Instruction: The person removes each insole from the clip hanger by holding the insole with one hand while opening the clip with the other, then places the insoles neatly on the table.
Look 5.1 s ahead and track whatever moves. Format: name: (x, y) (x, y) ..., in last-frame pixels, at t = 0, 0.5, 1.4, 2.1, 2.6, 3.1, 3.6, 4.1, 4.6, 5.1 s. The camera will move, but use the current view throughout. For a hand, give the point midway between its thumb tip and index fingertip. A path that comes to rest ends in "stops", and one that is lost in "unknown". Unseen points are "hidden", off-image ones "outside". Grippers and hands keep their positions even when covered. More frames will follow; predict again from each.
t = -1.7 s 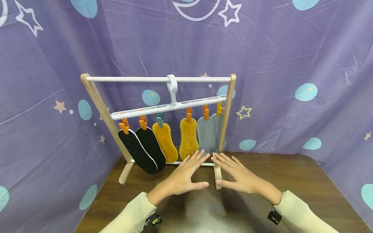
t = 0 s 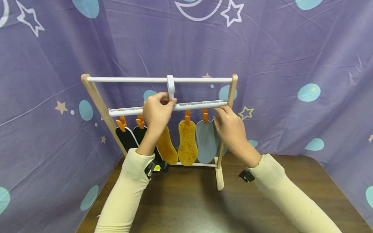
white clip hanger: (171, 107) (162, 108) (161, 109) (181, 109) stops
grey insole: (217, 137) (211, 138) (214, 152) (233, 150) (232, 149) (231, 147) (232, 148) (231, 150) (231, 152) (233, 156)
left hand: (170, 96) (161, 97) (156, 99) (178, 98) (179, 98) (178, 97) (176, 94) (213, 115) (224, 124) (225, 122)
right hand: (211, 113) (207, 119) (203, 123) (226, 122) (227, 123) (227, 123) (237, 123) (231, 141) (231, 145) (234, 148)

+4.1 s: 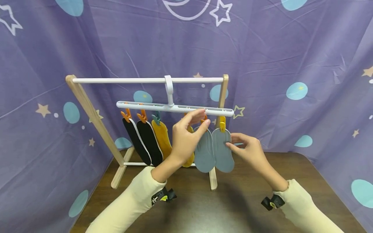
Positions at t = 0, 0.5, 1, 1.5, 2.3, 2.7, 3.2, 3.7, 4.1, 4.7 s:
grey insole: (223, 150) (222, 152) (225, 156) (227, 160) (225, 162) stops
left hand: (203, 115) (215, 124) (216, 122) (218, 121) (217, 121) stops
right hand: (223, 140) (223, 145) (226, 148) (228, 151) (226, 152) stops

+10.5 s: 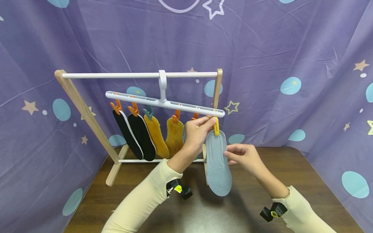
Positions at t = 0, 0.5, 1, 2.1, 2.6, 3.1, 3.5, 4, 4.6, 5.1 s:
grey insole: (218, 162) (219, 163) (220, 165) (225, 166) (226, 166) (228, 165) (228, 166) (229, 167) (229, 170) (228, 172)
right hand: (219, 152) (220, 153) (221, 154) (226, 155) (228, 155) (230, 154) (230, 154) (230, 155) (229, 157) (228, 159)

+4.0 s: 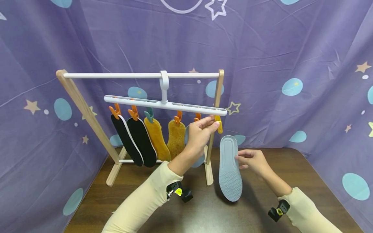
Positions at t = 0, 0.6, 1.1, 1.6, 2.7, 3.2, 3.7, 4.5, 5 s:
grey insole: (230, 168) (230, 171) (229, 173) (229, 173) (227, 176) (227, 177) (226, 177) stops
right hand: (231, 156) (230, 158) (229, 160) (229, 161) (227, 164) (226, 165) (225, 166) (225, 168) (224, 169)

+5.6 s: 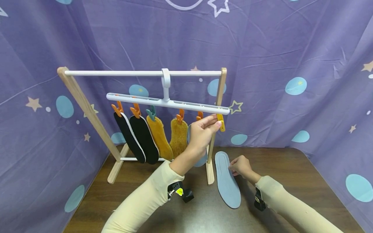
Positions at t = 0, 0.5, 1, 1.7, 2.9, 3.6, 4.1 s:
left hand: (216, 119) (216, 119) (216, 119) (218, 118) (217, 120) (200, 117) (196, 114)

